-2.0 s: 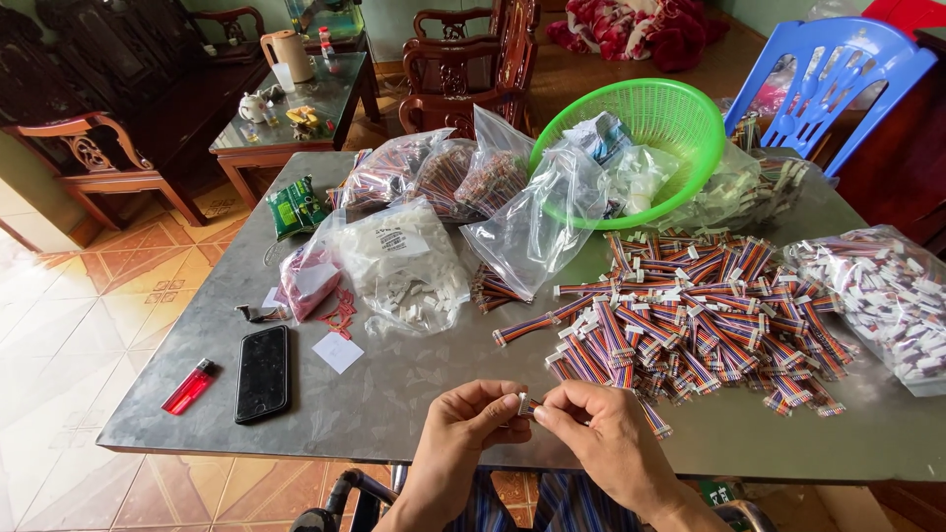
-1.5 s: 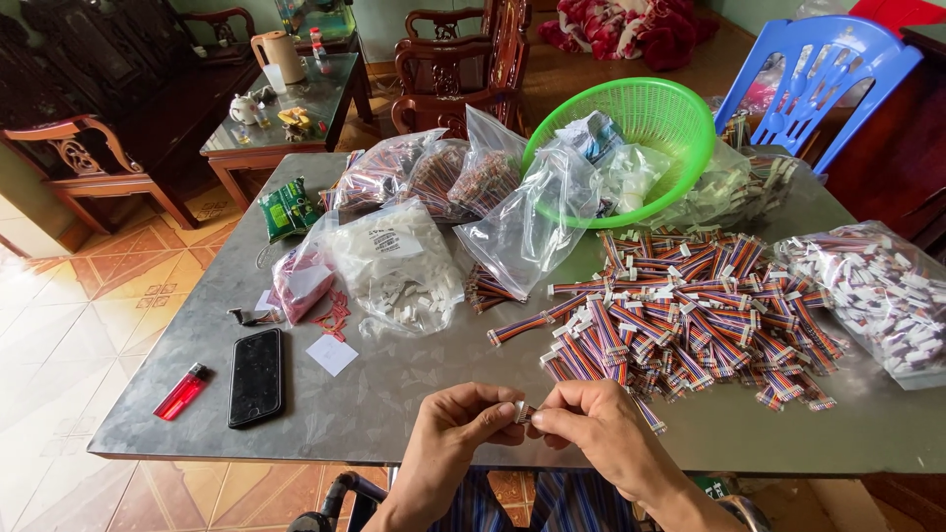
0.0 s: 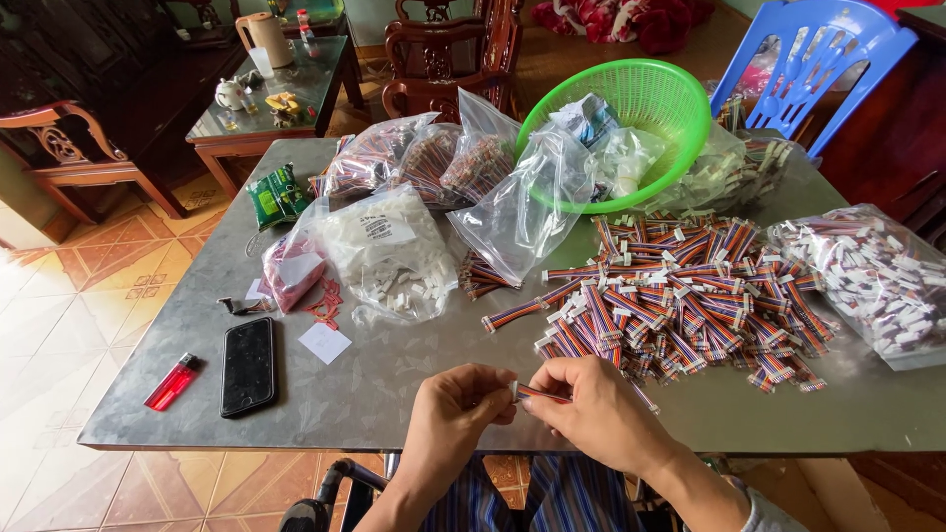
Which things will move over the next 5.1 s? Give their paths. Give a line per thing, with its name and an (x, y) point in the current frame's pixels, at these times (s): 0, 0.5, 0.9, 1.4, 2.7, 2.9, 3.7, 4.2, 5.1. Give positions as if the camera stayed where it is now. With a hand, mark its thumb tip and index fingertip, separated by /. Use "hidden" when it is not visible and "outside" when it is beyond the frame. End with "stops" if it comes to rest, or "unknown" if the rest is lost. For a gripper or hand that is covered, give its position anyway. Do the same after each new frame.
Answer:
multicolored ribbon cable: (544, 395) (538, 398) (543, 402) (520, 402) (517, 405) (524, 402) (520, 388) (562, 341) hidden
multicolored ribbon cable: (513, 313) (513, 313) (513, 313) (513, 313) (513, 313) (513, 313) (513, 313) (496, 309) (532, 394)
left hand: (508, 392)/(517, 384) (512, 393)/(517, 385) (510, 401)/(517, 391) (504, 384)/(509, 403) (510, 394)/(515, 414) (503, 384)/(506, 406) (510, 378)/(506, 396) (471, 331)/(487, 327) (522, 420)/(513, 370)
right hand: (523, 399)/(538, 413) (524, 403)/(531, 417) (521, 409)/(529, 423) (513, 412)/(515, 412) (518, 401)/(515, 417) (510, 406)/(516, 417) (522, 395)/(527, 412) (562, 364)/(567, 356) (520, 385)/(522, 392)

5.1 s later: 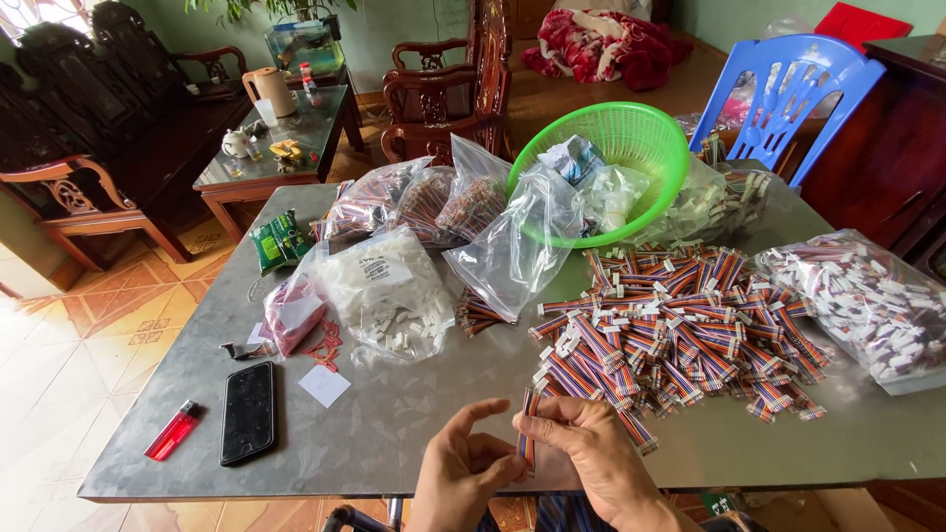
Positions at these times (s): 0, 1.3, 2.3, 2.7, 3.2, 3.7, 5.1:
small white connector: hidden hidden hidden (498, 413) (503, 419) (505, 422) (512, 429)
left hand: (520, 459)/(510, 408) (507, 410)/(505, 404) (446, 361)/(449, 359) (491, 410)/(498, 406) (495, 415)/(506, 411) (499, 419)/(508, 420) (509, 433)/(512, 427)
right hand: (517, 423)/(519, 430) (512, 427)/(511, 436) (517, 428)/(525, 447) (517, 428)/(514, 440) (518, 429)/(519, 443) (519, 429)/(528, 455) (522, 439)/(537, 453)

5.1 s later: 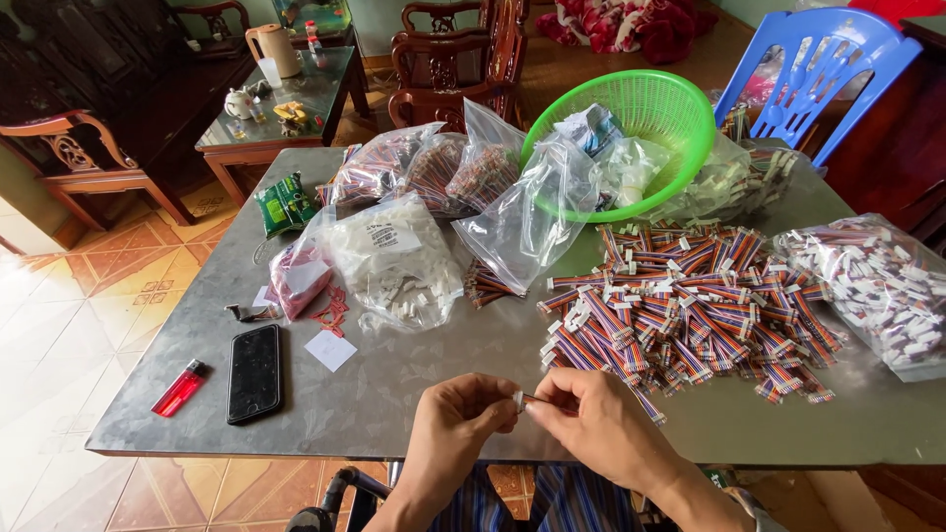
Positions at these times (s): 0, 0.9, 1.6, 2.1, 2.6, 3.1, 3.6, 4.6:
multicolored ribbon cable: (538, 402) (542, 403) (526, 407) (523, 408) (537, 399) (549, 390) (560, 382) (537, 397)
small white connector: (519, 399) (521, 400) (516, 404) hidden hidden hidden (545, 370) hidden
left hand: (516, 403)/(519, 397) (517, 404)/(522, 395) (511, 393)/(518, 410) (515, 393)/(519, 415) (517, 400)/(518, 422) (526, 380)/(516, 406) (478, 289)/(480, 290) (523, 382)/(518, 406)
right hand: (528, 409)/(544, 423) (530, 409)/(538, 425) (519, 408)/(526, 428) (522, 406)/(522, 423) (520, 416)/(515, 429) (528, 401)/(532, 425) (550, 384)/(553, 402) (529, 408)/(528, 421)

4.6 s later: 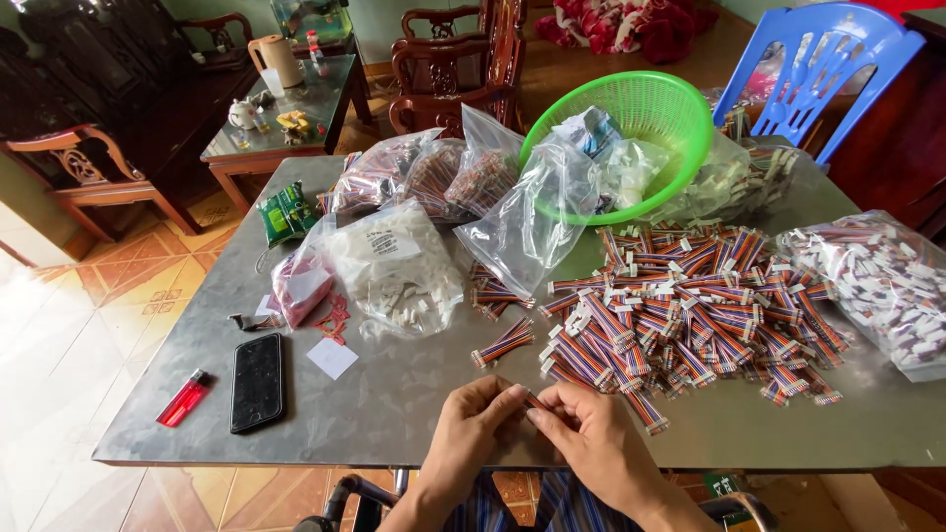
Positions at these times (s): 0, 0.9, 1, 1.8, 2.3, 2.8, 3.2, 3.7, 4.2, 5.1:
multicolored ribbon cable: (538, 403) (557, 358) hidden hidden hidden hidden hidden hidden hidden hidden
multicolored ribbon cable: (506, 346) (497, 346) (499, 351) (539, 408) (532, 450) (541, 450) (515, 404) (531, 398) (528, 405) (532, 407)
left hand: (524, 388)/(519, 413) (478, 364)/(485, 350) (475, 364)/(479, 361) (535, 433)/(513, 407) (529, 411)/(521, 417) (529, 405)/(520, 417) (504, 384)/(499, 407) (489, 353)/(491, 356) (430, 315)/(425, 310) (464, 369)/(460, 370)
right hand: (530, 415)/(529, 428) (542, 408)/(541, 373) (545, 401)/(545, 372) (529, 407)/(533, 414) (518, 428)/(514, 431) (522, 423)/(530, 442) (507, 409)/(503, 416) (527, 400)/(525, 417) (524, 406)/(527, 426) (528, 407)/(529, 428)

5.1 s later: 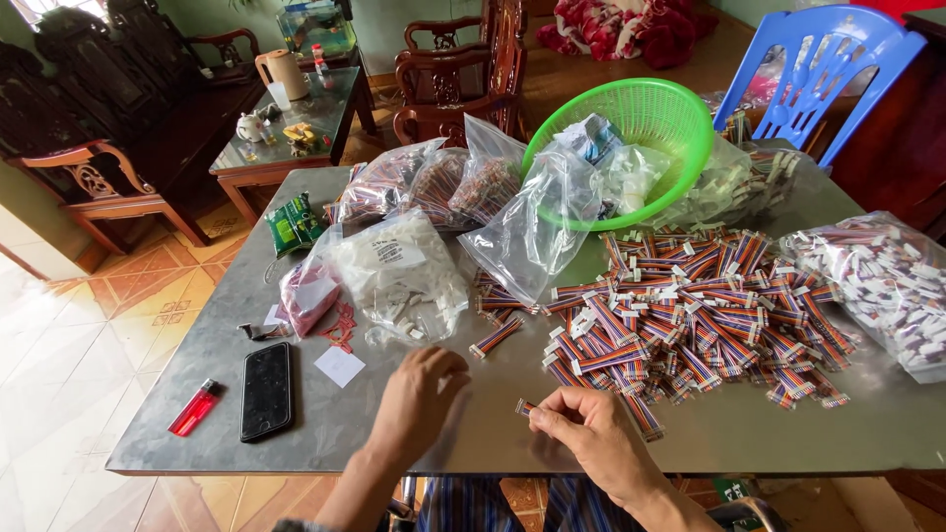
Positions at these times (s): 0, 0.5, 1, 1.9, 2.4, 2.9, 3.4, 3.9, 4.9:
small white connector: hidden (511, 397) (517, 402) (523, 415) (524, 416) (520, 413) (523, 417) (527, 419) hidden
left hand: (468, 375)/(464, 377) (505, 395)/(511, 388) (512, 399)/(519, 393) (515, 415)/(522, 405) (519, 416)/(524, 411) (517, 415)/(524, 409) (519, 419)/(527, 412) (515, 424)/(529, 413) (514, 413)/(521, 427)
right hand: (531, 412)/(533, 433) (534, 410)/(535, 424) (533, 412)/(536, 425) (539, 418)/(548, 440) (532, 417)/(541, 442) (533, 427)/(548, 446) (532, 429)/(542, 446) (530, 431)/(540, 446) (523, 425)/(528, 442)

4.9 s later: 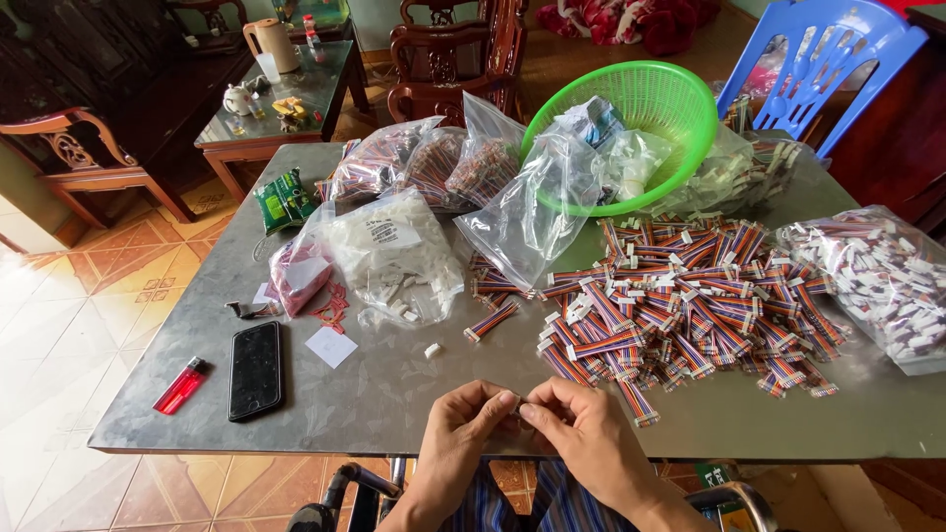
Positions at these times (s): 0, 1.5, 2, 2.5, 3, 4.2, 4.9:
multicolored ribbon cable: (523, 405) (564, 358) hidden hidden hidden hidden hidden
multicolored ribbon cable: (492, 319) (492, 319) (497, 327) (538, 360) (542, 394) (545, 453) (523, 408)
left hand: (512, 396)/(518, 410) (513, 365)/(510, 359) (468, 343)/(483, 316) (531, 384)/(520, 364) (535, 418)/(521, 371) (541, 409)/(525, 416) (517, 391)/(511, 397)
right hand: (521, 408)/(526, 425) (563, 359)/(562, 372) (549, 392)/(554, 364) (528, 383)/(521, 388) (528, 396)/(527, 407) (530, 429)/(539, 446) (515, 403)/(515, 415)

